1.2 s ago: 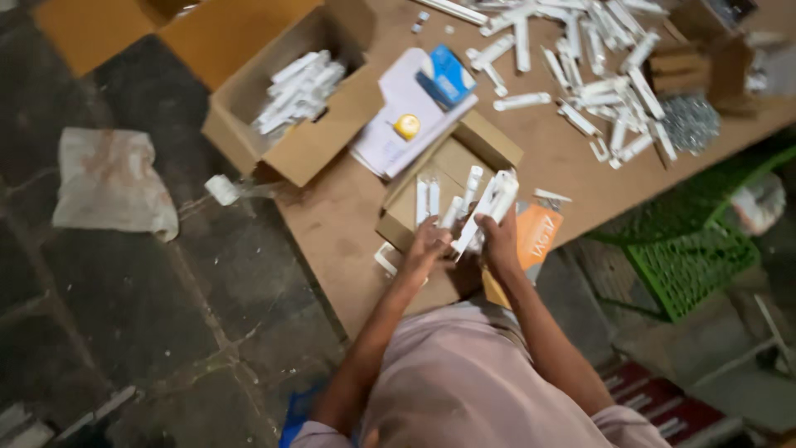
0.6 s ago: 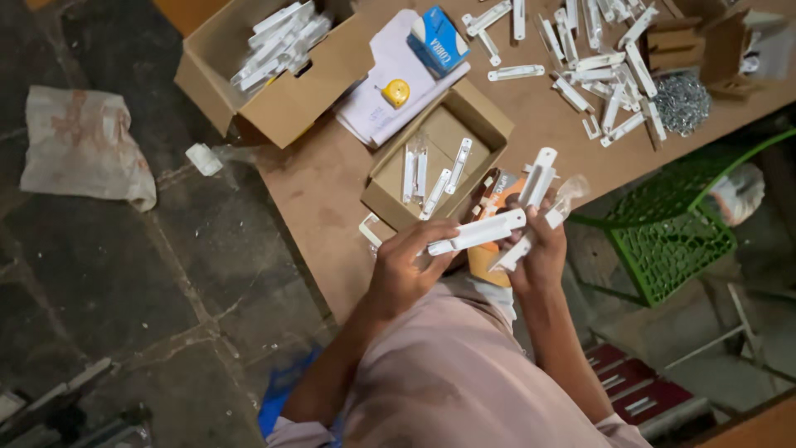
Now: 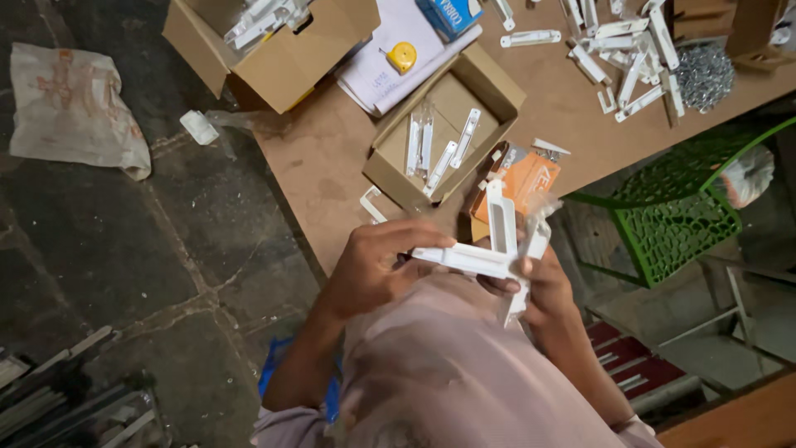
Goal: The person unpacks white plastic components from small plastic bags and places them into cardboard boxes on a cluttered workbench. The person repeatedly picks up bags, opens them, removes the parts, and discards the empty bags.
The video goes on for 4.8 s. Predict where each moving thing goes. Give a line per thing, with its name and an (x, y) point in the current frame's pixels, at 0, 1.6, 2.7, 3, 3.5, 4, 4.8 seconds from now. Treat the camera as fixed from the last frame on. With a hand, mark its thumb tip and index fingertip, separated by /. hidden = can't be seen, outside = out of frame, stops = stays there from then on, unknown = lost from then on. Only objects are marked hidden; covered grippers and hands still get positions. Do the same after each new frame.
white plastic handle: (501, 220) (464, 206) (430, 234) (433, 231) (452, 233) hidden hidden
white handle in clear bag: (529, 261) (491, 227) (482, 269) (484, 258) (500, 244) (490, 232) (493, 229)
left hand: (435, 267)/(442, 240) (398, 146)/(415, 128) (390, 195)/(414, 196) (396, 211)/(400, 191) (416, 244)/(406, 205) outside (460, 263)/(473, 243)
right hand: (525, 268)/(511, 237) (476, 233)/(462, 202) (480, 253)/(455, 256) (482, 238)/(465, 243) (498, 211)/(490, 223) (498, 192)/(486, 198) (541, 212)/(506, 192)

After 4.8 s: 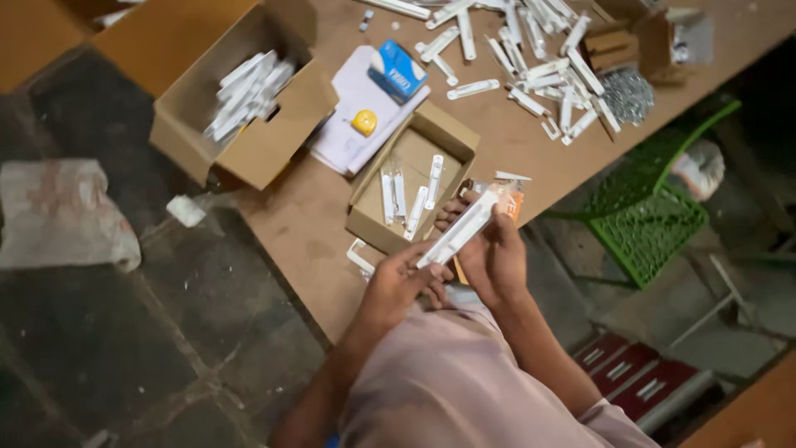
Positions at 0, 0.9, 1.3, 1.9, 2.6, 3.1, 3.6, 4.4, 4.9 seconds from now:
white handle in clear bag: (460, 230) (410, 319) (406, 321) (384, 284) hidden hidden hidden hidden hidden
bagged white plastic strips: (393, 195) (393, 195) (393, 195) (393, 195) (393, 195) (400, 184) (426, 196) (410, 197) (380, 202)
white plastic strip: (415, 213) (415, 213) (415, 213) (415, 213) (415, 213) hidden hidden (435, 193) (412, 197)
white plastic strip: (433, 182) (433, 182) (433, 182) (433, 182) (433, 182) (455, 191) (485, 203) (468, 216) (454, 227)
left hand: (439, 267)/(447, 248) (377, 312)/(378, 295) (372, 306)/(373, 284) (344, 263)/(351, 249) outside (416, 204)/(400, 176) (423, 210)/(410, 194) (423, 212)/(429, 217) (400, 204)/(397, 201)
right hand: (496, 205)/(463, 196) (471, 342)/(455, 321) (472, 354)/(453, 328) (454, 314)/(443, 281) (460, 227)/(456, 219) (435, 190)/(451, 166) (488, 197)/(477, 198) (439, 221)/(437, 207) (497, 211)/(479, 214)

